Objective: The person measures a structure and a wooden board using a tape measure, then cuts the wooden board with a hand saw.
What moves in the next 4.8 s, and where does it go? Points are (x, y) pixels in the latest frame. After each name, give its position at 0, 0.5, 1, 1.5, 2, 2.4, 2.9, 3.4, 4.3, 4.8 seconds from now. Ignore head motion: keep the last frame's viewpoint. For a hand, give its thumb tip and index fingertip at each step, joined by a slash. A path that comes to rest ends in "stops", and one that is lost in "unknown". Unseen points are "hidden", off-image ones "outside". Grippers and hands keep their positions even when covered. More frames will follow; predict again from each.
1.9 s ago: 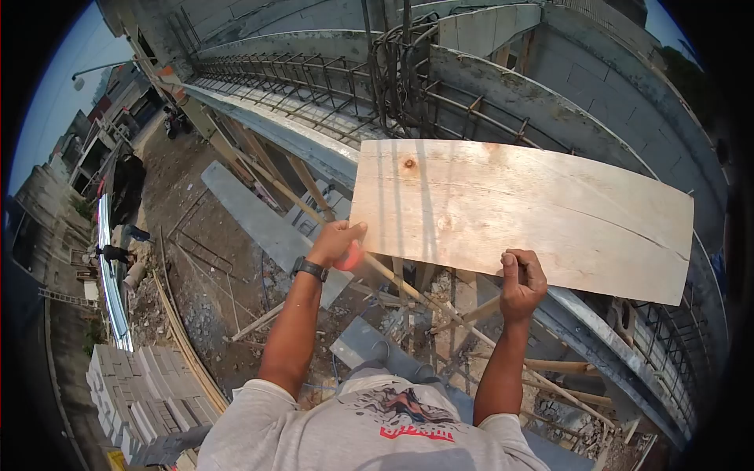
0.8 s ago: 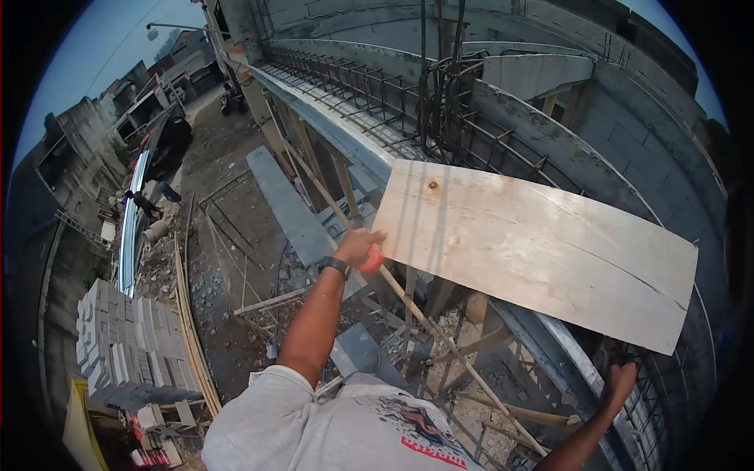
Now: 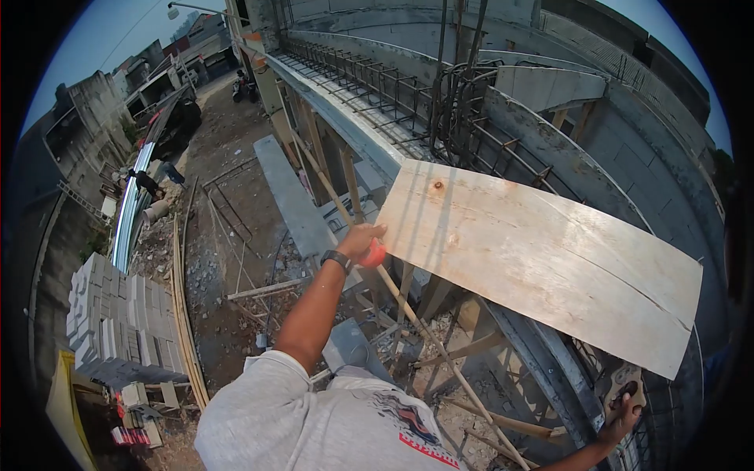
plywood board: (548, 259) (512, 250) (408, 165) (330, 176) (219, 271) (245, 325) (240, 308) (235, 225) (237, 162) (240, 122)
orange tape measure: (372, 253) (351, 307) (307, 349) (296, 319) (230, 354) (253, 379) (248, 358) (240, 262) (231, 179) (229, 137)
hand saw: (621, 386) (579, 126) (274, 147) (221, 204) (346, 150) (349, 112) (334, 97) (285, 69) (286, 64) (274, 44)
left hand: (388, 226)/(386, 235) (346, 278)/(353, 280) (310, 323)/(293, 316) (302, 295)/(296, 288) (216, 332)/(216, 339) (242, 362)/(238, 370) (238, 340)/(236, 349) (233, 249)/(230, 258) (228, 173)/(225, 179) (228, 131)/(226, 136)
right hand: (629, 395)/(632, 387) (631, 322)/(630, 302) (450, 224)/(456, 206) (372, 208)/(376, 202) (361, 167)/(370, 163) (367, 141)/(375, 136) (353, 124)/(362, 117) (300, 84)/(305, 76) (297, 79)/(300, 71) (282, 56)/(286, 50)

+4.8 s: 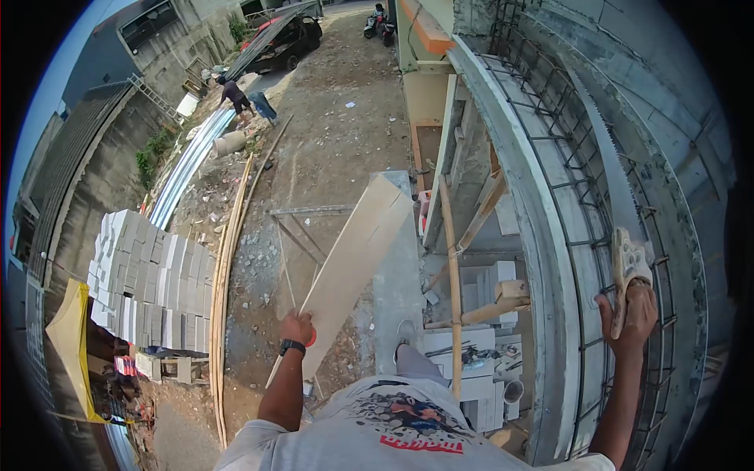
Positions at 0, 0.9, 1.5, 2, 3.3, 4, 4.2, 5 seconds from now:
plywood board: (348, 271) (374, 114) (449, 31) (448, 15) (542, 67) (582, 119) (574, 112) (567, 59)
orange tape measure: (310, 337) (320, 149) (380, 29) (385, 16) (418, 25) (425, 45) (428, 48) (430, 54)
hand saw: (620, 200) (511, 90) (551, 70) (553, 94) (508, 67) hidden hidden hidden
left hand: (311, 314)/(303, 317) (325, 134)/(320, 140) (393, 19)/(391, 22) (395, 7)/(392, 9) (434, 20)/(439, 21) (441, 40)/(443, 44) (443, 43)/(445, 46) (447, 51)/(450, 54)
right hand: (597, 297)/(625, 290) (500, 114)/(521, 105) (511, 95)/(527, 99) (531, 108)/(538, 110) (554, 21)/(569, 35) (602, 68)/(625, 81) (594, 63)/(617, 73) (568, 13)/(598, 17)

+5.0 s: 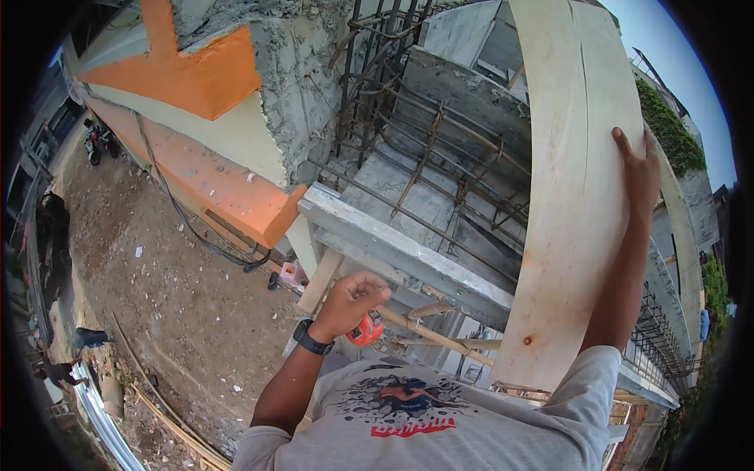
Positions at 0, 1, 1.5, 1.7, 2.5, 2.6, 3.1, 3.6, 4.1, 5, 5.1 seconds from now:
plywood board: (577, 188) (490, 206) stops
orange tape measure: (364, 327) (311, 271) (254, 306) (241, 322) (269, 277) (279, 273) (293, 267) (293, 260) (279, 276) (293, 276) (296, 276)
left hand: (385, 293)/(385, 288) (332, 267)/(303, 200) (264, 270)/(263, 262) (246, 286)/(252, 294) (275, 239)/(283, 255) (282, 235)/(291, 250) (293, 231)/(304, 246) (295, 225)/(306, 241) (285, 240)/(295, 258) (289, 240)/(288, 254) (292, 241)/(290, 255)
right hand: (615, 129)/(646, 134) (362, 243)/(358, 221) (278, 196)/(290, 188) (282, 189)/(299, 183) (295, 215)/(303, 187) (295, 213)/(304, 186) (297, 198)/(318, 187) (296, 200)/(321, 200) (292, 195)/(321, 203) (290, 206)/(318, 193) (290, 207)/(319, 192)

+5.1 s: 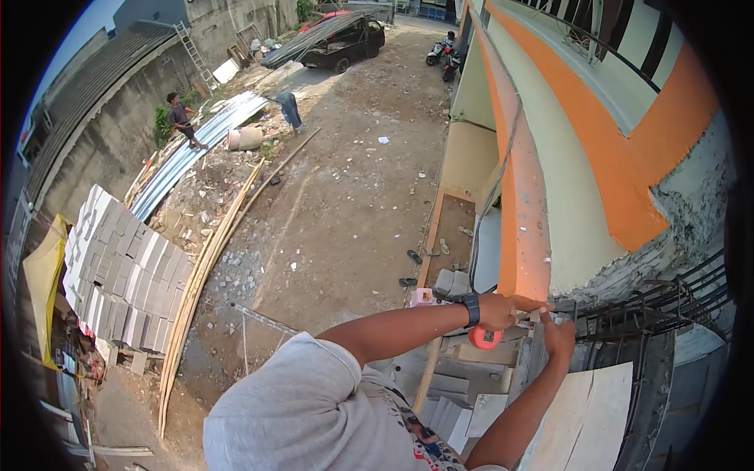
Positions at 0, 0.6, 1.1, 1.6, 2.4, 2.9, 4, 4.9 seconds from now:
orange tape measure: (485, 336) (485, 339) (484, 340) (481, 340) (481, 339) (479, 336) (486, 331) (513, 330)

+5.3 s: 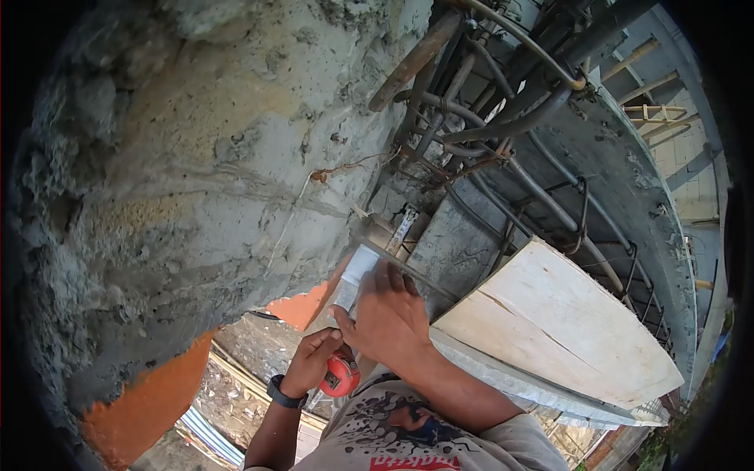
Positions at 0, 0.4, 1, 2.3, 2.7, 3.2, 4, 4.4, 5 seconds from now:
orange tape measure: (338, 376) (343, 367) (346, 360) (347, 361) (348, 360) (347, 360) (348, 358) stops
left hand: (337, 336)/(349, 345) (339, 331)/(351, 329) (343, 319)/(355, 314) (342, 321)/(354, 300) (343, 323)/(356, 299) (341, 323)/(354, 300) (341, 320)/(356, 298) (349, 316)/(356, 295) (350, 313)/(361, 309)
right hand: (340, 311)/(377, 278) (341, 307)/(375, 277) (342, 306)/(373, 283) (343, 308)/(373, 285) (343, 307)/(373, 283) (342, 308)/(373, 289) (351, 317)/(379, 279) (348, 280)/(382, 289) (347, 279)/(383, 285)

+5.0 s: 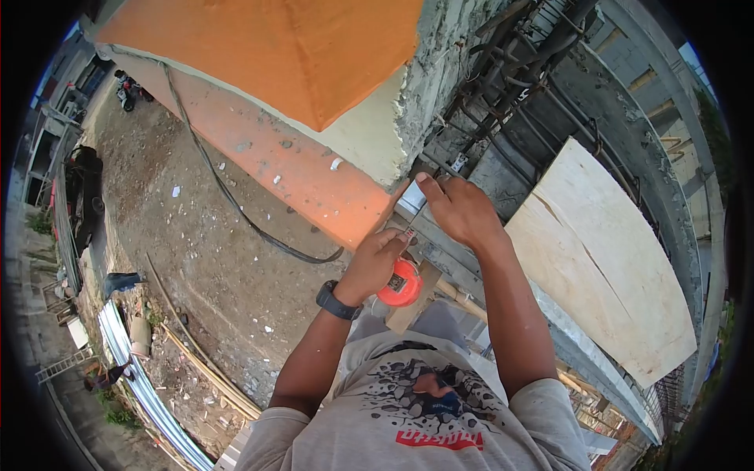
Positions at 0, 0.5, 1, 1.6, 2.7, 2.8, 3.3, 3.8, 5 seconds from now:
plywood board: (607, 261) (607, 261) (607, 261) (607, 261) (607, 261) (620, 287) (650, 271) (655, 289) (632, 304)
orange tape measure: (399, 283) (400, 281) (402, 284) (388, 303) (491, 307) (499, 290) (525, 262) (562, 324) (557, 312)
left hand: (404, 239)/(411, 242) (404, 239)/(412, 245) (404, 237)/(409, 247) (395, 257)/(395, 265) (507, 263)/(496, 219) (514, 237)/(511, 206) (547, 203)/(540, 190) (601, 281)/(598, 260) (586, 281)/(581, 277)
right hand: (423, 177)/(442, 204) (423, 183)/(442, 203) (424, 189)/(440, 208) (410, 187)/(432, 184) (607, 281)/(626, 264) (655, 258)/(672, 257) (703, 285)/(703, 294) (707, 296)/(703, 304) (678, 283)/(678, 296)

